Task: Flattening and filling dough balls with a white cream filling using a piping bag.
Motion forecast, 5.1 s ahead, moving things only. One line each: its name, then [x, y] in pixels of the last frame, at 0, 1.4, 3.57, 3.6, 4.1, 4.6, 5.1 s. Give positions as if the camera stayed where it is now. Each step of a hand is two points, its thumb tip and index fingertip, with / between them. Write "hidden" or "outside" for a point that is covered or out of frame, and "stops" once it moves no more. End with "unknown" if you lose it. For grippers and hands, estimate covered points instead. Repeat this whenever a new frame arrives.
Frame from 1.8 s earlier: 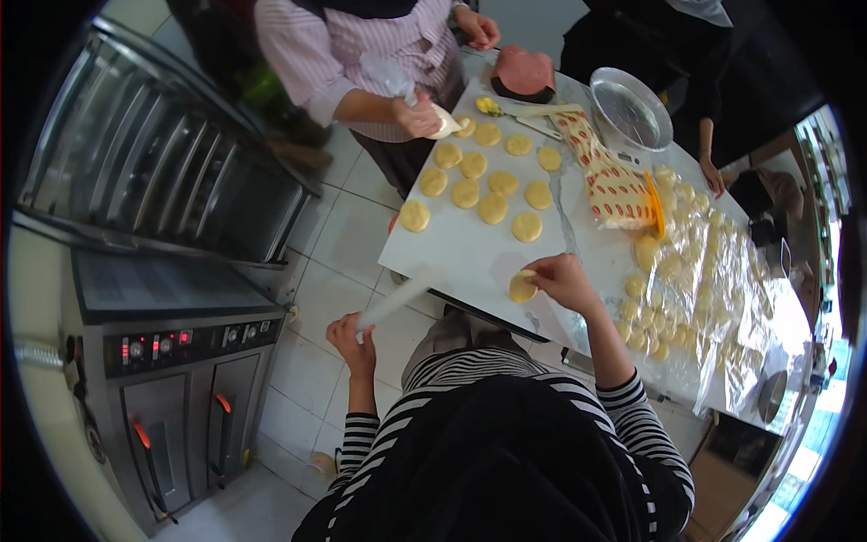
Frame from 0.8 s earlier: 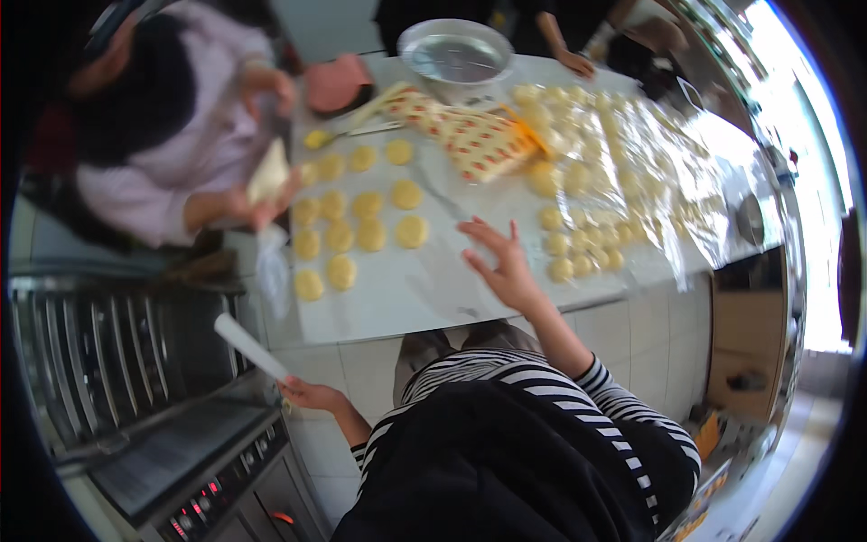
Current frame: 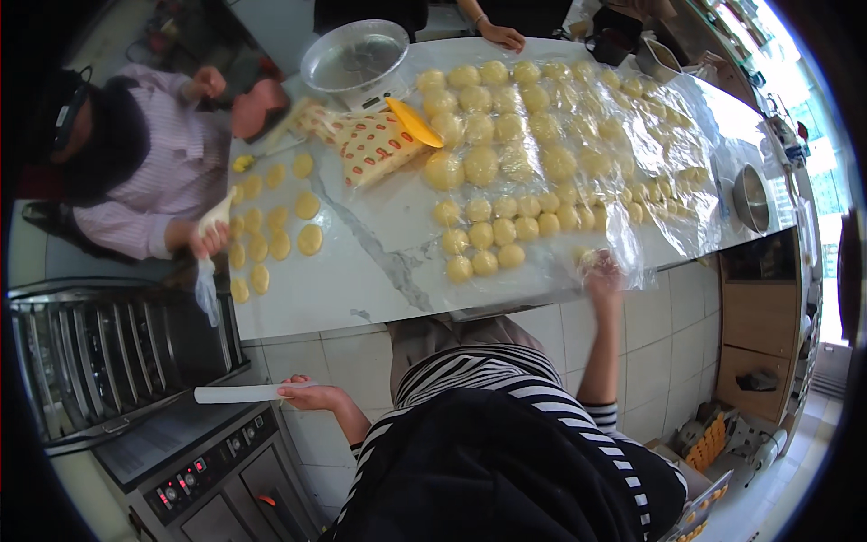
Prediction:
white rolling pin: [247, 394] [362, 264] [252, 331] [252, 326] [306, 275] [329, 275] [362, 299]
yellow dough piece: [587, 257] [356, 283] [284, 279] stops
yellow dough piece: [511, 255] [511, 255] [511, 255] [511, 255] [536, 254] [497, 333] [354, 290]
left hand: [274, 387]/[290, 378] [343, 249]/[323, 217] [269, 349]/[251, 344] [269, 346]/[252, 340] [301, 305]/[284, 292] [312, 310]/[296, 298] [339, 314]/[332, 292]
right hand: [587, 266]/[595, 252] [372, 247]/[383, 196] [359, 334]/[336, 289] [400, 337]/[381, 310] [527, 255]/[533, 236] [508, 336]/[494, 309] [389, 297]/[381, 257]

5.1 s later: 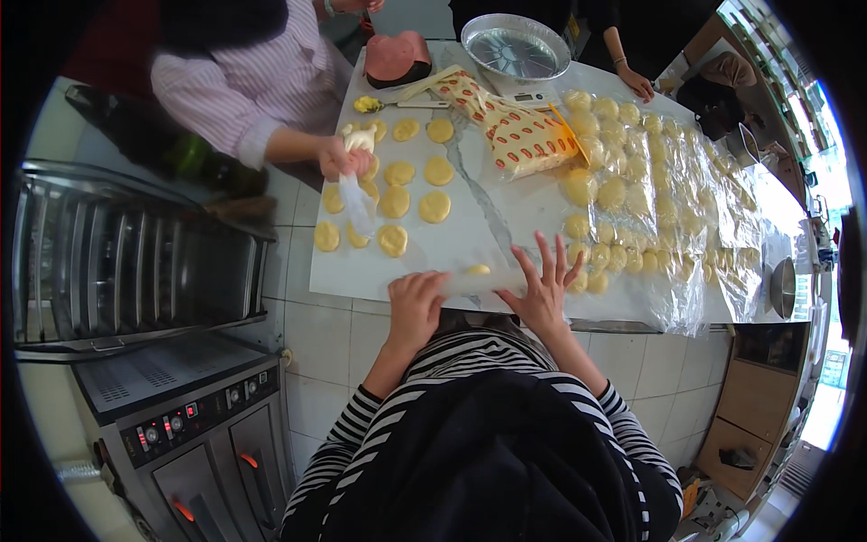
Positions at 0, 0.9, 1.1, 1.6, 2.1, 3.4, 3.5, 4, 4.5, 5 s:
white rolling pin: [474, 283] [473, 307] [467, 333] [390, 314] [378, 295] [442, 276] [439, 265] [479, 301] [478, 274] [483, 337]
yellow dough piece: [477, 272] [480, 270] [480, 274] [462, 253] [434, 244] stops
yellow dough piece: [596, 282] [596, 282] [596, 282] [596, 282] [596, 282] [556, 340] [503, 296] [478, 284] stops
left hand: [440, 293]/[443, 268] [447, 313]/[444, 291] [437, 334]/[442, 318] [361, 325]/[350, 314] [345, 316]/[333, 303] [413, 298]/[400, 284] [410, 295]/[397, 280] [451, 307]/[444, 280] [453, 258]/[436, 222] [450, 332]/[458, 321]
right hand: [500, 289]/[513, 247] [498, 278]/[506, 240] [489, 266]/[482, 249] [474, 237]/[468, 230] [437, 272]/[441, 224] [552, 347]/[547, 320] [504, 316]/[501, 288] [508, 316]/[505, 275] [502, 247]/[522, 206] [481, 280]/[480, 257]

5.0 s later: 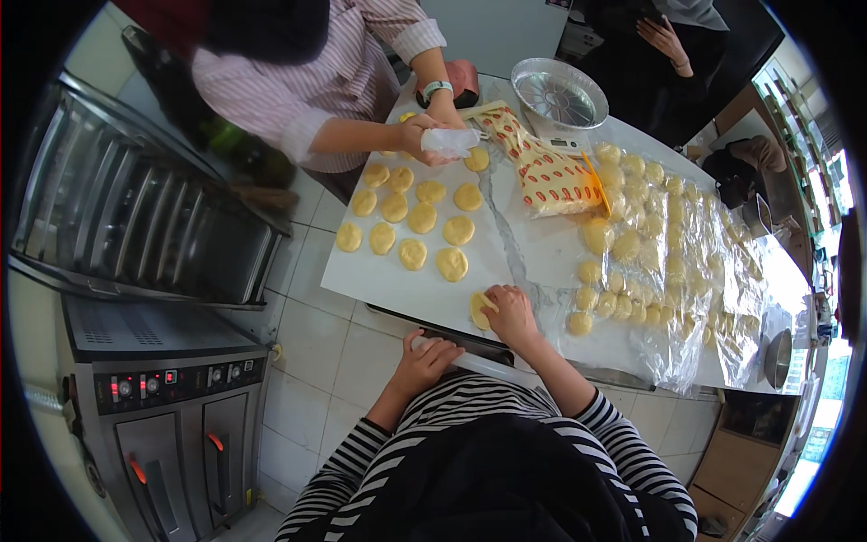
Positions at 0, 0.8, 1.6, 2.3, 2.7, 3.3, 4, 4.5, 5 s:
white rolling pin: [480, 364] [399, 298] [469, 303] [429, 283] [475, 317] [460, 323] [429, 332] [426, 326] [457, 324]
yellow dough piece: [481, 310] [492, 218] stops
yellow dough piece: [578, 322] [578, 322] [582, 325] [474, 312] [475, 308] [477, 301] [496, 306] [496, 263] [496, 263]
left hand: [447, 354]/[458, 345] [354, 303]/[357, 290] [431, 291]/[433, 275] [394, 308]/[385, 292] [449, 315]/[443, 278] [433, 325]/[445, 309] [393, 316]/[411, 308] [396, 312]/[413, 303] [433, 317]/[449, 301]
right hand: [487, 309]/[490, 287] [475, 258]/[492, 225] [581, 335]/[603, 323] [478, 326]/[481, 296] [493, 318]/[508, 282] [501, 328]/[515, 294] [506, 295]/[505, 283] [502, 288]/[527, 250] [483, 188]/[508, 148]

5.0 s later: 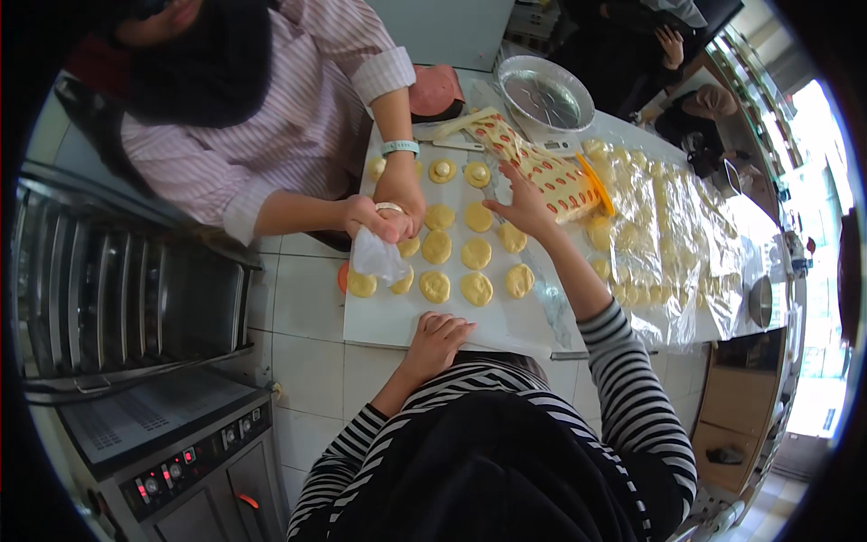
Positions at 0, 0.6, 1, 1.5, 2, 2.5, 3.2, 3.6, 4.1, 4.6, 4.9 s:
white rolling pin: [490, 344] [505, 334] stops
dough disc with cream filling: [477, 173] [474, 173] [499, 241] [526, 257] [541, 272] [542, 279] [547, 268] [543, 279] [549, 265] [542, 283] [548, 290]
left hand: [459, 340]/[474, 322] [452, 320]/[458, 304] [469, 244]/[474, 233] [496, 255]/[496, 249] [529, 280]/[514, 248] [528, 283]/[528, 265] [528, 303]/[531, 252] [531, 285]/[527, 265] [533, 305]/[542, 258] [531, 278]/[528, 266] [535, 281]/[536, 271]
right hand: [487, 203]/[506, 158] [473, 182]/[476, 145] [503, 252]/[490, 205] [544, 254]/[535, 250] [543, 285]/[553, 255] [554, 281]/[542, 272] [536, 288]/[547, 264] [546, 285]/[550, 270] [543, 282]/[548, 261] [547, 290]/[546, 277] [552, 291]/[551, 283]

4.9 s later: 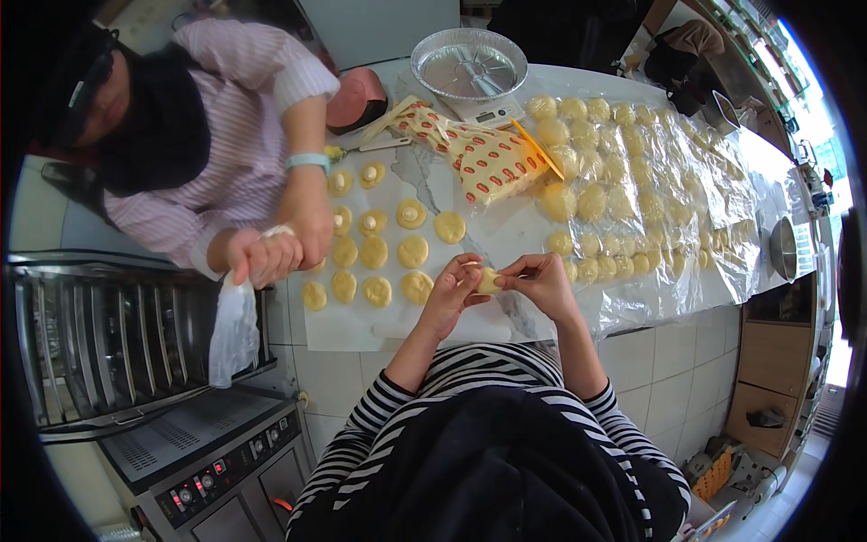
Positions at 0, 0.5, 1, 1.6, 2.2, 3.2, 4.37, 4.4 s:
dough disc with cream filling: [488, 280] [483, 277] [479, 267] [482, 278] [487, 277] [481, 263] stops
right hand: [500, 279]/[499, 270] [498, 270]/[499, 260] [496, 270]/[494, 255] [493, 282]/[486, 264] [499, 278]/[495, 262] [498, 262]/[500, 249] stops

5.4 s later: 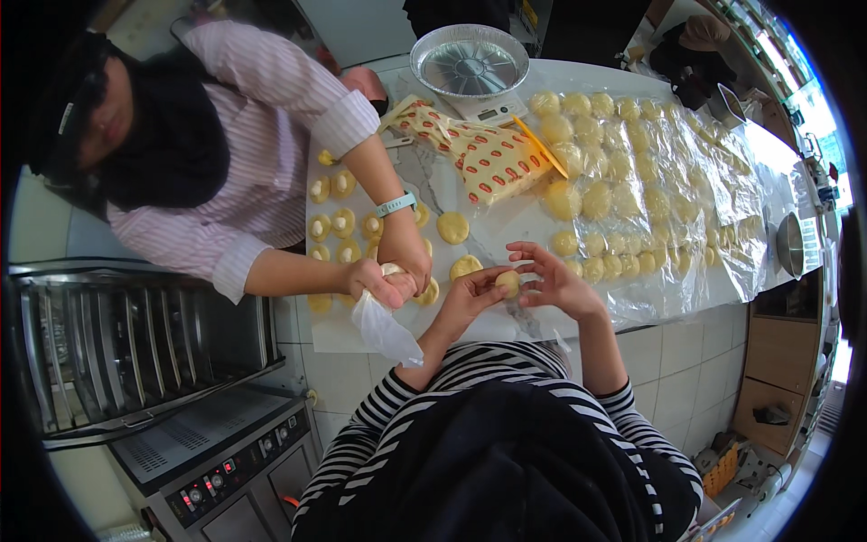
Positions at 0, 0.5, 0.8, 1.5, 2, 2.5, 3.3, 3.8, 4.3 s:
dough disc with cream filling: [507, 283] [520, 233] stops
dough disc with cream filling: [373, 175] [373, 175] [373, 175] [371, 179] [426, 237] [455, 264] [459, 273] [466, 271] [477, 268]
left hand: [500, 282]/[509, 264] [492, 278]/[503, 264] [490, 305]/[501, 292] [461, 289]/[470, 275] [411, 252]/[420, 239] [436, 262]/[446, 256] [451, 273]/[448, 259] [458, 277]/[458, 256] [476, 288]/[466, 257]
right hand: [518, 294]/[514, 252] [519, 240]/[522, 219] [427, 190]/[426, 152] [377, 184]/[370, 147] [433, 248]/[419, 201] [475, 252]/[465, 244] [470, 282]/[459, 258] [478, 283]/[474, 251] [495, 279]/[488, 249]

